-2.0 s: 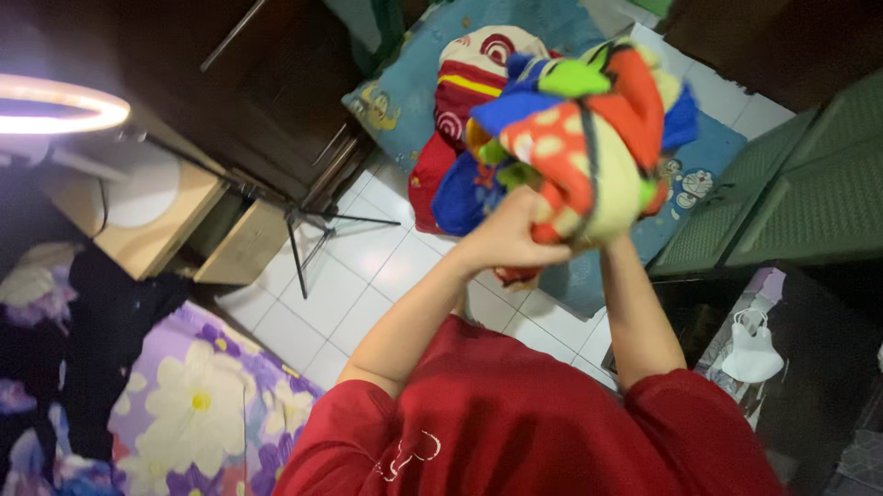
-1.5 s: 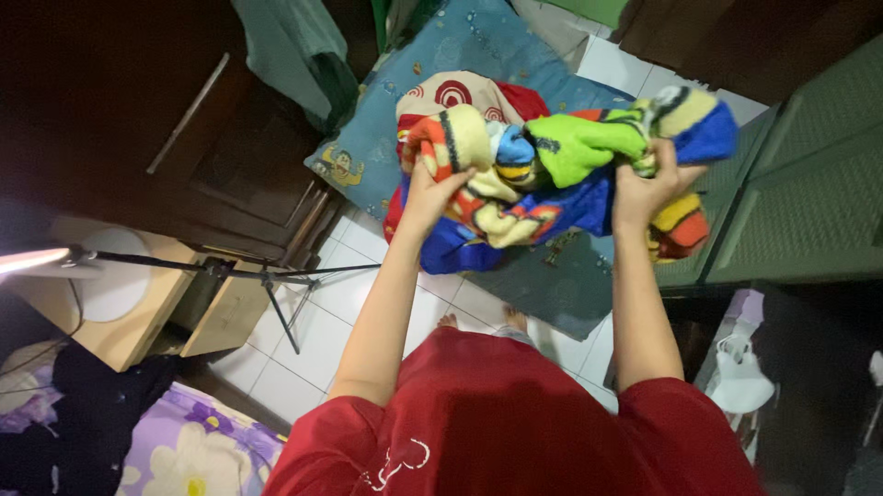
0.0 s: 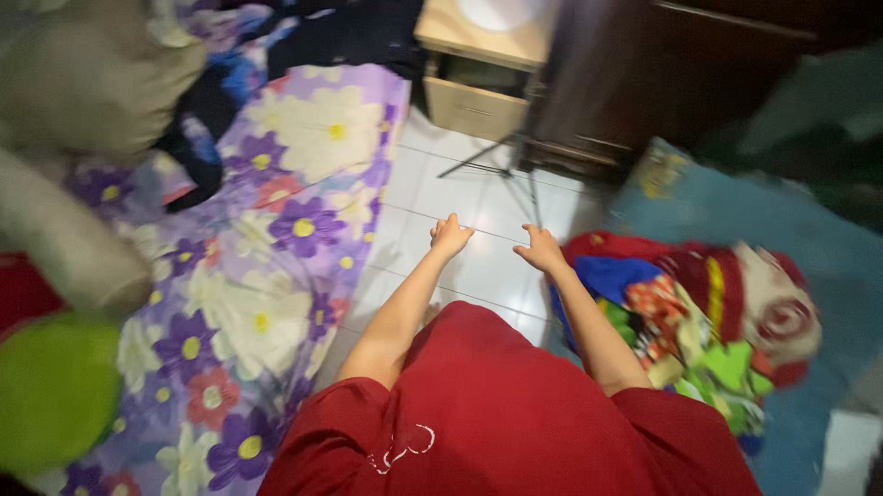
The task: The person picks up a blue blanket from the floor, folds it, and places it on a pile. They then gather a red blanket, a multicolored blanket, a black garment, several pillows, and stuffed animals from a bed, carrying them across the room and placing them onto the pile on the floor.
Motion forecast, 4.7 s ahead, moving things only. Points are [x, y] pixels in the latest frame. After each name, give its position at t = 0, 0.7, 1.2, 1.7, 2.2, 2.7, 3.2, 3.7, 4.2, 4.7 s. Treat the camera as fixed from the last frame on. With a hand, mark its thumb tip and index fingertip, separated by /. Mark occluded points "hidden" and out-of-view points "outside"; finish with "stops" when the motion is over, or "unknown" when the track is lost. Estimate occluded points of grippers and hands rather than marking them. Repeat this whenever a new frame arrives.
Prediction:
black cloth with blue and pink print: [269, 62] [269, 62] [269, 62] [269, 62] [269, 62] outside [221, 2] outside [226, 48] [357, 112]
left hand: [474, 232]/[456, 220] [331, 127]/[300, 109] [292, 52]/[260, 40] [281, 30]/[256, 17] [290, 44]/[268, 28] [297, 92]/[273, 68] [259, 87]/[260, 92] [273, 87]/[274, 63] [249, 96]/[242, 95] [356, 118]/[359, 92]
right hand: [515, 249]/[525, 225] [392, 154]/[393, 121] [366, 83]/[365, 50] [356, 44]/[354, 13] [360, 19]/[351, 1] [300, 31]/[297, 21] [316, 68]/[311, 56] [293, 97]/[288, 43] [360, 70]/[373, 47] [467, 137]/[497, 109]

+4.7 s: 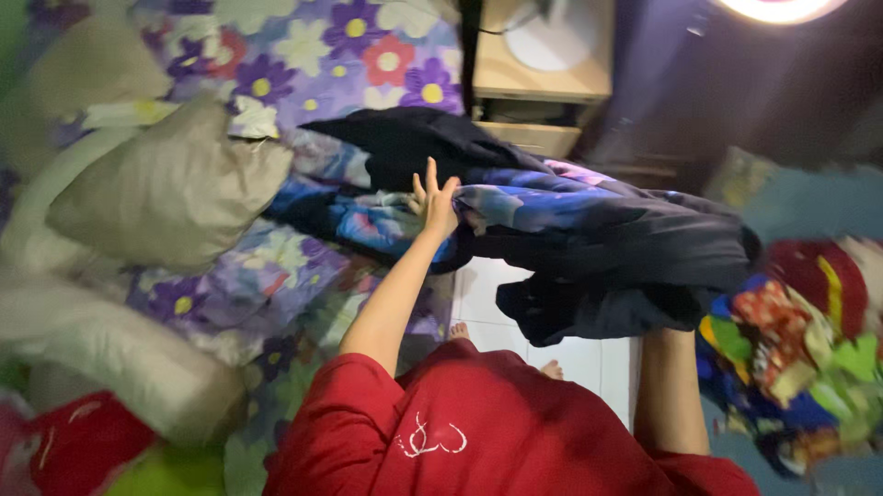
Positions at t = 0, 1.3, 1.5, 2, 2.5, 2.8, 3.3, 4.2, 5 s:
black cloth with blue and pink print: [552, 227] [676, 289] [672, 279] [600, 262] [540, 263] [556, 270] [558, 276] [645, 344] outside
beige satin pillow: [172, 186] [172, 186] [172, 186] [172, 186] [172, 186] [361, 253] [365, 237] [544, 247] [756, 324]
left hand: [453, 205]/[458, 180] [839, 354]/[848, 324] [839, 336]/[847, 297] [616, 230]/[602, 230] [439, 290]/[433, 302] [437, 289]/[438, 298] [461, 255]/[461, 258] [660, 265]/[648, 272] outside
right hand: [665, 238]/[682, 204] [689, 308]/[750, 303] [690, 297]/[739, 286] [647, 254]/[663, 253] [577, 234]/[584, 238] [580, 254]/[586, 251] [590, 257]/[606, 247] [804, 392]/[832, 398] outside

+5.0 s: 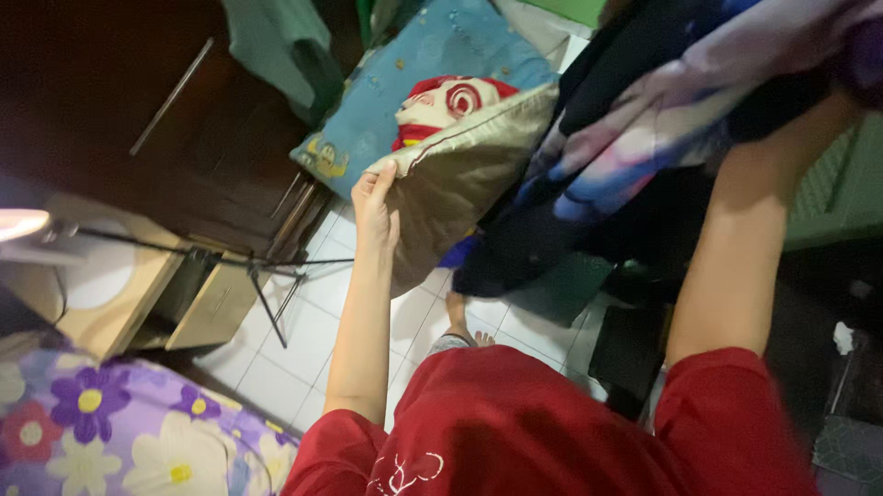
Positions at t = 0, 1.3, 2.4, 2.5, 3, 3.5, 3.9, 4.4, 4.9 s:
black cloth with blue and pink print: [648, 138] [560, 224] [562, 216] stops
beige satin pillow: [455, 179] outside [473, 162] stops
left hand: [388, 166]/[396, 160] outside [468, 201]/[467, 206] [464, 206]/[463, 210] [396, 339]/[400, 342] [360, 494]/[363, 494] outside outside outside
right hand: [743, 85]/[729, 60] [543, 144]/[566, 122] [507, 185]/[502, 190] [501, 191]/[496, 189] [408, 314]/[401, 312] [362, 462]/[355, 458] outside outside outside

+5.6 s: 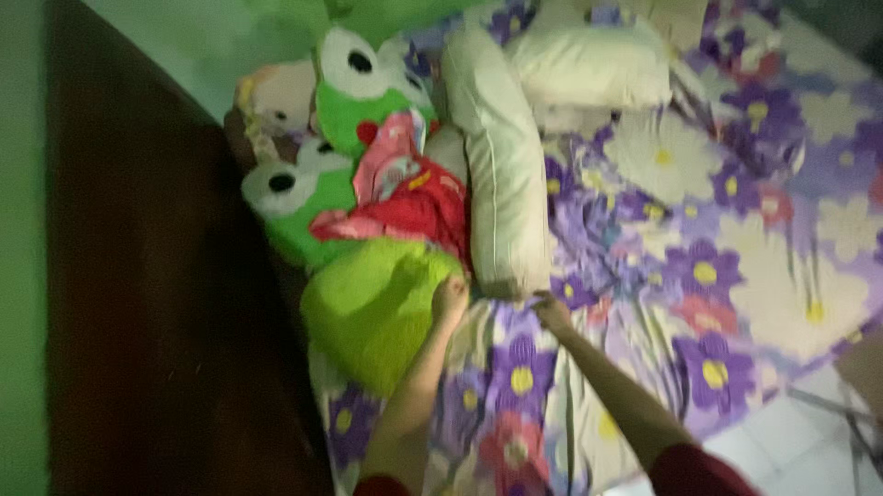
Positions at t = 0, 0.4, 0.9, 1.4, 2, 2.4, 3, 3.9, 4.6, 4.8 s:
lime green plush cushion: [379, 310] [379, 310] [386, 315] [392, 324] [455, 322] [492, 372] [680, 479] outside outside outside
cream bolster: [499, 158] [499, 158] [517, 166] [514, 191] [576, 288] [613, 344] outside hidden hidden hidden
left hand: [467, 281]/[462, 285] [456, 282]/[449, 277] [450, 286]/[444, 282] [451, 311]/[444, 305] [479, 329]/[469, 315] [521, 376]/[515, 358] [722, 494]/[710, 465] outside outside outside
right hand: [529, 310]/[534, 296] [495, 289]/[525, 249] [519, 283]/[536, 259] [535, 296]/[541, 288] [635, 392]/[645, 368] [701, 455]/[704, 426] outside unknown

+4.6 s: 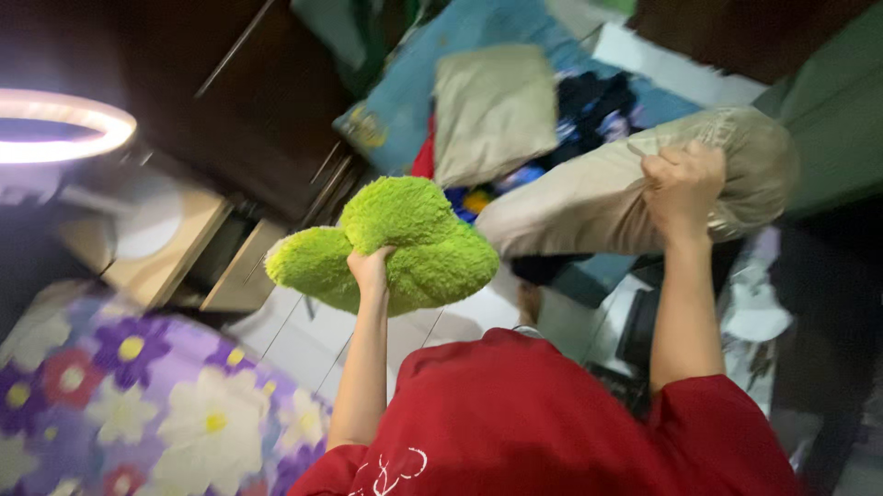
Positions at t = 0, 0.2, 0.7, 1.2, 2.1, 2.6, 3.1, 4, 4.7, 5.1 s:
lime green plush cushion: [386, 251] [422, 213] [494, 146] [499, 154] [594, 152] [594, 152] [594, 152] hidden hidden hidden
cream bolster: [642, 186] [669, 159] [658, 113] [698, 116] [698, 116] [698, 116] hidden hidden hidden hidden
left hand: [391, 246]/[382, 233] [429, 209]/[422, 196] [499, 142]/[495, 128] [523, 136]/[521, 124] [504, 158]/[497, 164] [434, 260]/[432, 268] [392, 459]/[391, 462] outside outside outside
right hand: [650, 175]/[649, 180] [703, 114]/[703, 127] [687, 63]/[687, 32] [558, 159]/[564, 145] [557, 153]/[554, 141] [457, 235]/[447, 226] [400, 398]/[383, 393] outside outside outside

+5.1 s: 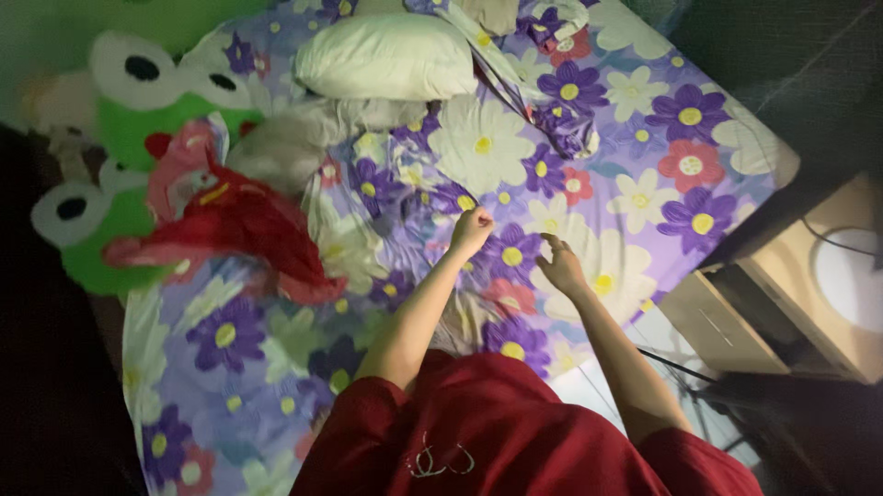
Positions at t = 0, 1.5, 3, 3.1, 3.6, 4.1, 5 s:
off-white pillow: [386, 58] [398, 117] [414, 144] [426, 162] [441, 172] [437, 178] [545, 284]
gray bolster: [304, 131] [303, 228] [504, 234] [527, 255] [516, 281] [520, 280] [624, 420]
left hand: [495, 219]/[491, 218] [368, 147]/[357, 123] [396, 181]/[397, 169] [427, 214]/[427, 200] [444, 232]/[446, 218] [450, 233]/[452, 218] [559, 314]/[565, 299]
right hand: [537, 259]/[545, 233] [400, 156]/[417, 145] [606, 234]/[610, 234] [630, 271]/[639, 274] [561, 302]/[585, 291] [549, 308]/[585, 301] outside

